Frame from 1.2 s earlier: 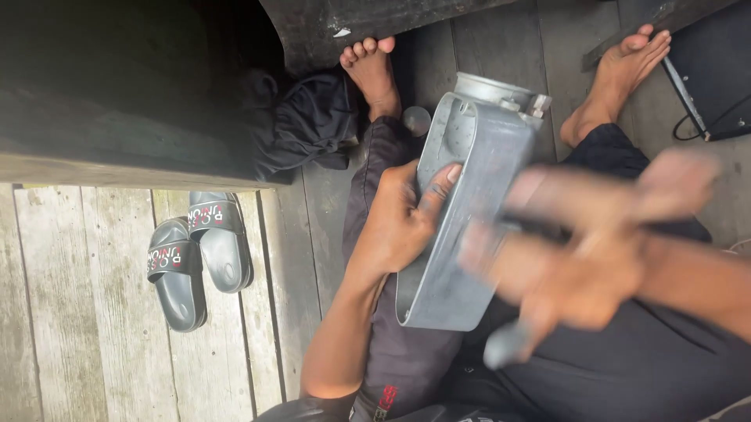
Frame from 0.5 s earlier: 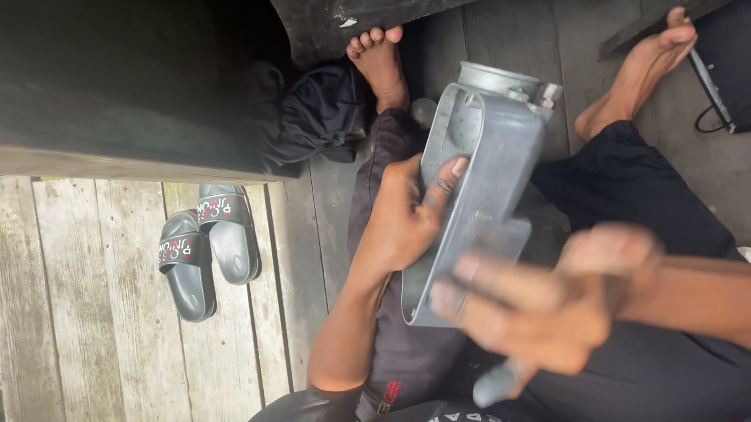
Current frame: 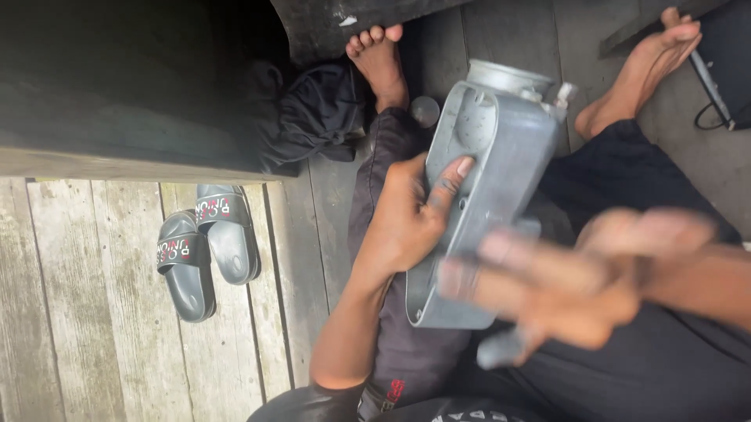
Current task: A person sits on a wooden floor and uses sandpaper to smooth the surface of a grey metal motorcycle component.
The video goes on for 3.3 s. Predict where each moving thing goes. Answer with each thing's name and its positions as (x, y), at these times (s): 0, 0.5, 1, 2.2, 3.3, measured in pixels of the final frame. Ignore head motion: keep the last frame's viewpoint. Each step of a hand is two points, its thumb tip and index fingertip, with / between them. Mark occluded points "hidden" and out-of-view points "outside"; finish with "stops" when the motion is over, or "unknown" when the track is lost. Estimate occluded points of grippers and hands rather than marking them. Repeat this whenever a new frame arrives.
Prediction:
grey metal motorcycle component: (487, 197) (479, 202) (482, 209) (462, 204) (447, 212)
small piece of sandpaper: hidden (472, 220) hidden (483, 234) (468, 282)
left hand: (461, 173)/(465, 190) (473, 168)/(458, 206) (460, 178)/(463, 187) (451, 173)/(453, 195) (438, 177)/(442, 190)
right hand: (492, 368)/(491, 233) (479, 329)/(451, 313) (514, 386)/(489, 271) (491, 289)/(483, 248) (486, 279)/(489, 295)

